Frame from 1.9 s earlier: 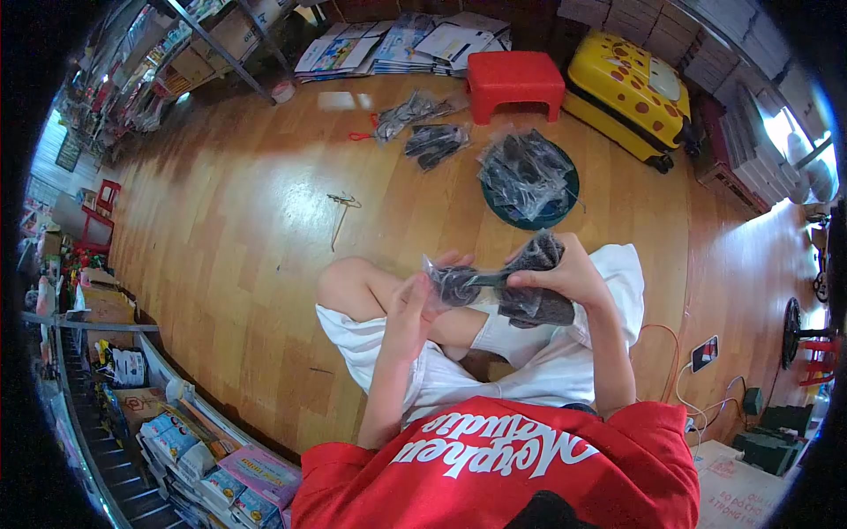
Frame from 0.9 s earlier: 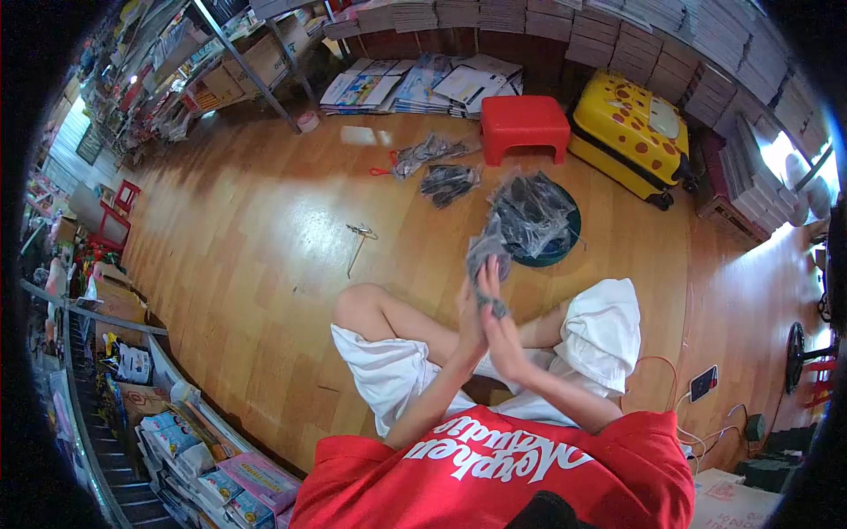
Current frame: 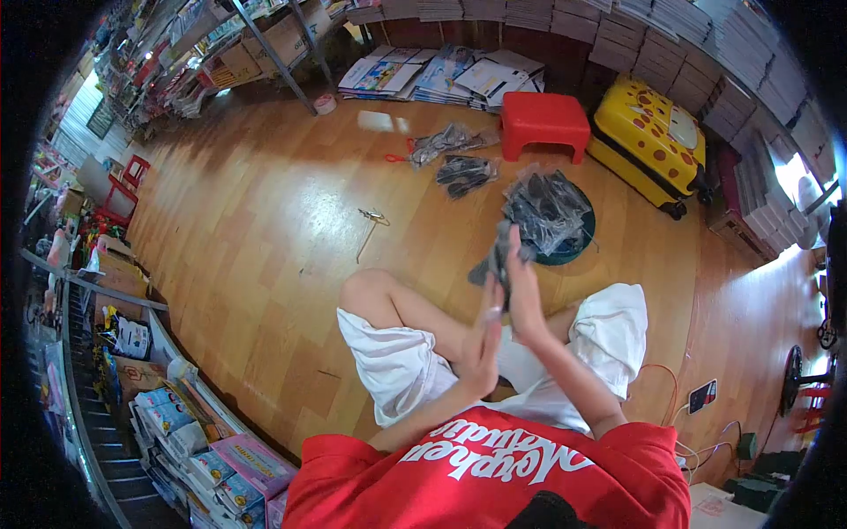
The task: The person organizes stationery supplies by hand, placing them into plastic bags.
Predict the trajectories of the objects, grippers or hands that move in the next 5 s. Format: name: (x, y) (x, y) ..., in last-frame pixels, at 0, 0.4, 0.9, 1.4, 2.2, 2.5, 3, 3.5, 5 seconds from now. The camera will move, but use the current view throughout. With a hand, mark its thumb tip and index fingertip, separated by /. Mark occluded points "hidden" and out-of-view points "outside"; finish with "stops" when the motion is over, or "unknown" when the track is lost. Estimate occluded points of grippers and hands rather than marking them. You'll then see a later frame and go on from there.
gray cleaning cloth: (498, 262) (499, 262) (539, 347) (556, 283) (564, 269) (561, 267) (575, 232) (488, 282) (503, 292)
sunglasses in clear plastic sleeve: (498, 288) (507, 285) (507, 337) (524, 296) hidden hidden hidden hidden hidden
sunglasses in clear plastic sleeve: (468, 183) (468, 183) (468, 183) (468, 183) (468, 183) (468, 183) (502, 250) (504, 251) (493, 276)
left hand: (482, 323)/(486, 296) (493, 332)/(508, 302) (467, 312)/(486, 307) (468, 309)/(475, 297) (465, 211)/(460, 190) (460, 216)/(458, 196) (483, 266)/(486, 256) (479, 305)/(473, 268) (488, 311)/(484, 275)
right hand: (512, 254)/(507, 235) (521, 247)/(515, 230) (525, 331)/(527, 320) (544, 288)/(551, 283) (575, 245)/(566, 253) (567, 244)/(559, 253) (599, 229)/(584, 213) (459, 334)/(484, 276) (505, 285)/(507, 253)

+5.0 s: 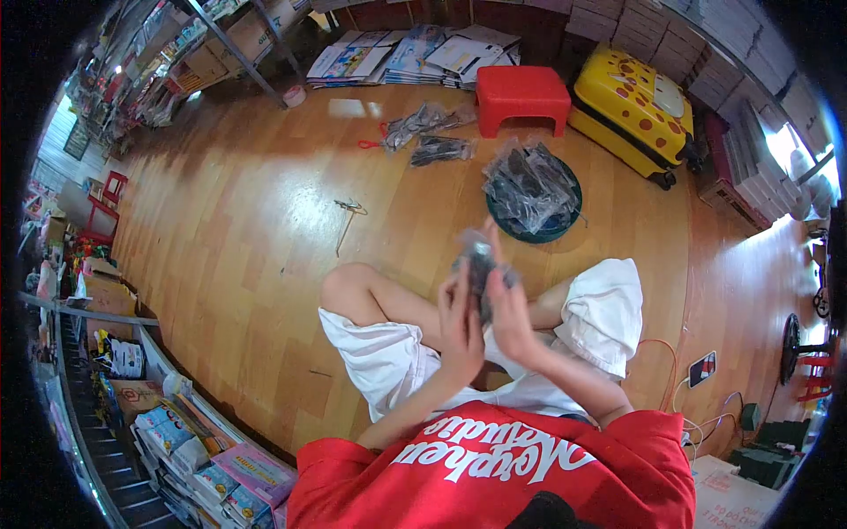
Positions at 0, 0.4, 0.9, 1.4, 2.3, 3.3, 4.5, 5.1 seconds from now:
gray cleaning cloth: (487, 280) (501, 329) (552, 298) (476, 285) (481, 264) (486, 282) (576, 191) (546, 268)
sunglasses in clear plastic sleeve: (474, 264) (479, 281) (513, 315) (514, 266) (481, 290) (482, 262) (547, 166) hidden
left hand: (472, 302)/(465, 264) (470, 300)/(466, 272) (462, 301)/(489, 298) (465, 320)/(469, 298) (464, 339)/(473, 316) (464, 341)/(470, 310) (441, 319)/(451, 309) (444, 192)/(432, 169)
right hand: (488, 274)/(489, 238) (495, 301)/(486, 307) (542, 267)/(537, 278) (453, 350)/(455, 290) (492, 257)/(502, 216) (497, 254)/(484, 251) (574, 179)/(573, 165) (543, 252)/(540, 238)

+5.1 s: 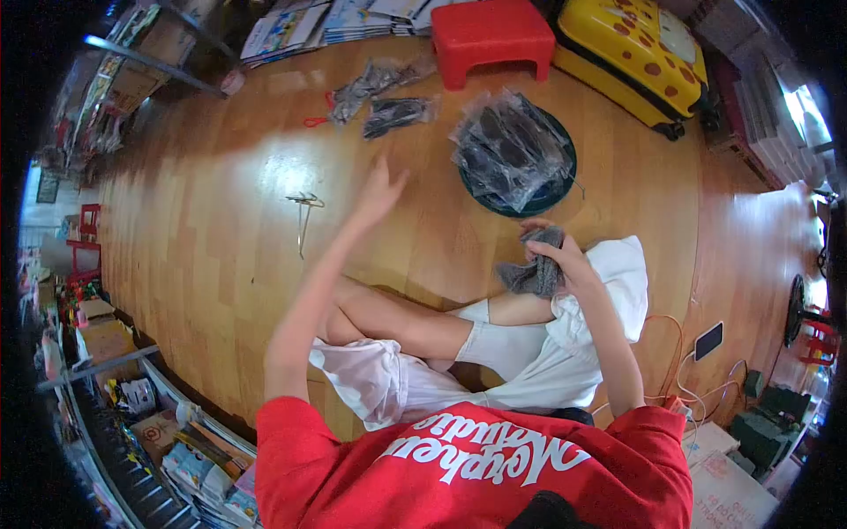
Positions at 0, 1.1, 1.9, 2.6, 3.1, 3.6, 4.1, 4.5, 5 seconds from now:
gray cleaning cloth: (535, 264) (430, 309) (436, 310) (411, 388) (442, 369) (453, 375) (459, 374) (491, 366) (509, 362)
sunglasses in clear plastic sleeve: (392, 120) (454, 298) (445, 359) (403, 333) (408, 345) (418, 349) (419, 355) (484, 406) (445, 323)
left hand: (403, 172)/(386, 146) (436, 322)/(428, 282) (435, 369)/(439, 335) (411, 351)/(408, 313) (412, 351)/(409, 313) (425, 358)/(408, 318) (416, 360)/(406, 316) (406, 356)/(423, 319) (407, 320)/(431, 288)
right hand: (531, 247)/(526, 225) (423, 341)/(447, 266) (433, 292)/(461, 224) (415, 391)/(441, 327) (427, 359)/(431, 314) (437, 360)/(421, 342) (432, 358)/(424, 348) (477, 401)/(480, 376) (515, 375)/(488, 297)

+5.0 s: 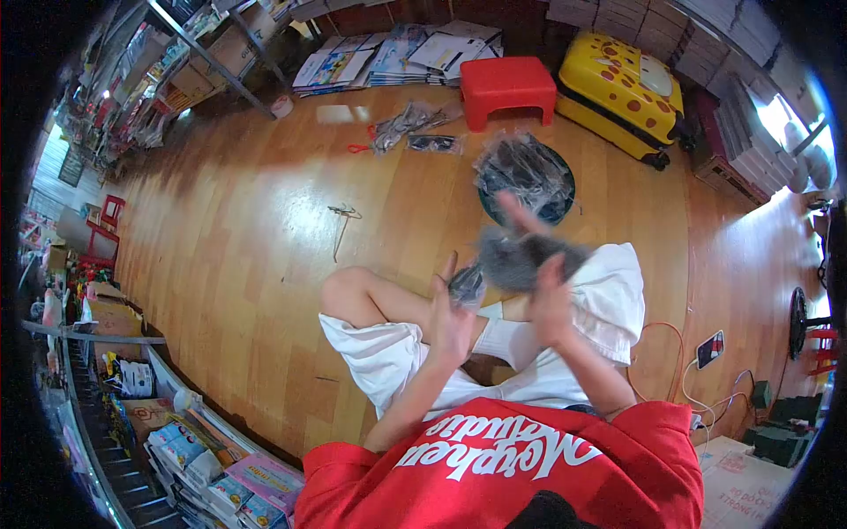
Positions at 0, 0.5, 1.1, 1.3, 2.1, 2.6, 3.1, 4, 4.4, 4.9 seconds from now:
gray cleaning cloth: (527, 259) (472, 276) (491, 263) (458, 295) (478, 290) (499, 274) (538, 308) (578, 186) (547, 252) (546, 252)
sunglasses in clear plastic sleeve: (472, 278) (497, 255) (475, 283) (492, 260) (497, 257) (501, 255) (494, 304) (542, 173) hidden hidden
sunglasses in clear plastic sleeve: (433, 143) (433, 143) (433, 143) (433, 143) (433, 143) (433, 143) (433, 143) (433, 143) (433, 143) (440, 166)
left hand: (440, 280)/(459, 262) (439, 293)/(461, 271) (429, 293)/(459, 272) (421, 296)/(452, 280) (422, 296)/(437, 267) (448, 289)/(451, 265) (448, 296)/(474, 290) (469, 330)/(467, 314) (460, 204)/(451, 187) (427, 167)/(430, 157)
right hand: (532, 257)/(509, 218) (471, 295)/(464, 261) (488, 277)/(484, 260) (470, 331)/(462, 320) (480, 326)/(474, 312) (492, 308)/(485, 290) (523, 299)/(523, 282) (561, 190)/(567, 170) (541, 245)/(534, 246) (544, 238)/(531, 245)

